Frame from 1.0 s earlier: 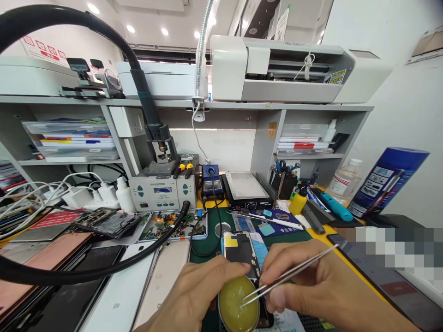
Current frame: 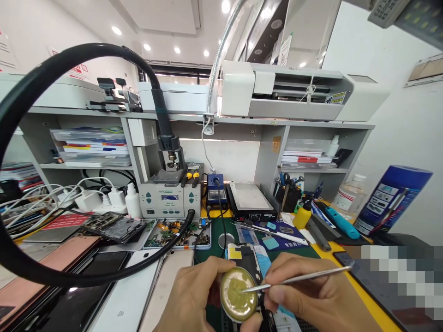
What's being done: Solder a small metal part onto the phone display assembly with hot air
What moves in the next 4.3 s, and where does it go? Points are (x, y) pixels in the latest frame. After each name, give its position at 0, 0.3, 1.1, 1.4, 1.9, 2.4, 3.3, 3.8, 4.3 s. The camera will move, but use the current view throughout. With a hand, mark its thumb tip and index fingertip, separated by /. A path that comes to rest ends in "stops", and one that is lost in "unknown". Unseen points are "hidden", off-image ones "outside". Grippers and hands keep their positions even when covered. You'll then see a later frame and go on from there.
round tin of yellow flux paste: (236, 292) (231, 280) (226, 250) (257, 230) hidden hidden (253, 236) stops
metal tweezers: (298, 279) (297, 271) (332, 229) (352, 226) (341, 221) (331, 223) (334, 224) (326, 229) (316, 230)
right hand: (271, 293)/(267, 289) (272, 279)/(268, 275) (313, 225)/(301, 225) (338, 219)/(324, 225) (330, 206)/(325, 217) (328, 210)/(329, 223) (320, 211)/(321, 232) (318, 216)/(311, 236) (304, 217)/(300, 233)

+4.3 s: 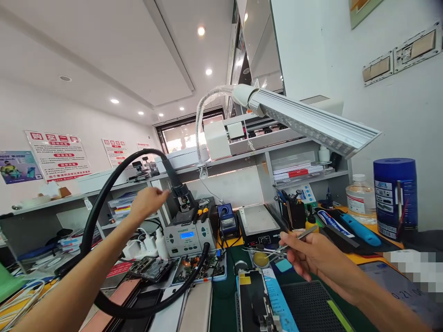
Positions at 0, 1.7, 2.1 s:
metal tweezers: (292, 243) (287, 280) (295, 286)
dark hot air gun handpiece with hose: (174, 180) (185, 243) (189, 253)
left hand: (169, 200)/(164, 198) (197, 250)/(201, 241) (201, 261)/(205, 248)
right hand: (278, 232)/(283, 248) (279, 275)/(288, 286) (288, 279)/(288, 289)

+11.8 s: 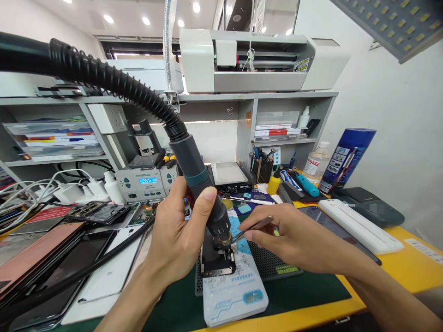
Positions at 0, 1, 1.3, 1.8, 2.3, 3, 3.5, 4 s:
metal tweezers: (253, 230) (252, 228) (252, 227) (252, 227) (251, 227) (261, 212) (269, 199) (271, 200)
dark hot air gun handpiece with hose: (198, 180) (194, 179) (196, 180) (195, 180) (193, 181) (181, 179) (181, 185) (187, 192)
left hand: (211, 190)/(211, 189) (207, 191)/(210, 188) (208, 193)/(210, 188) (208, 193)/(210, 188) (206, 192)/(209, 188) (195, 191)/(199, 185) (194, 198)/(198, 192) (198, 205)/(201, 195)
right hand: (247, 232)/(242, 236) (245, 231)/(238, 234) (244, 229)/(237, 234) (245, 230)/(238, 234) (246, 230)/(238, 234) (255, 210)/(252, 215) (268, 194)/(264, 202) (267, 196)/(262, 201)

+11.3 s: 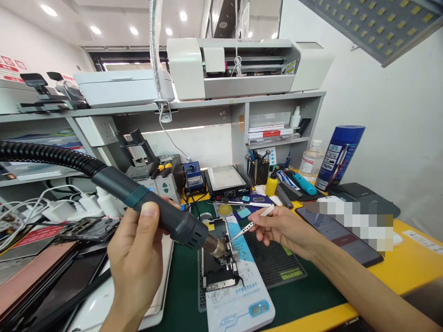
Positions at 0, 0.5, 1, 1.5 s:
dark hot air gun handpiece with hose: (141, 198) (141, 205) (142, 214) (143, 223)
left hand: (150, 204)/(163, 199) (157, 212)/(167, 206) unknown

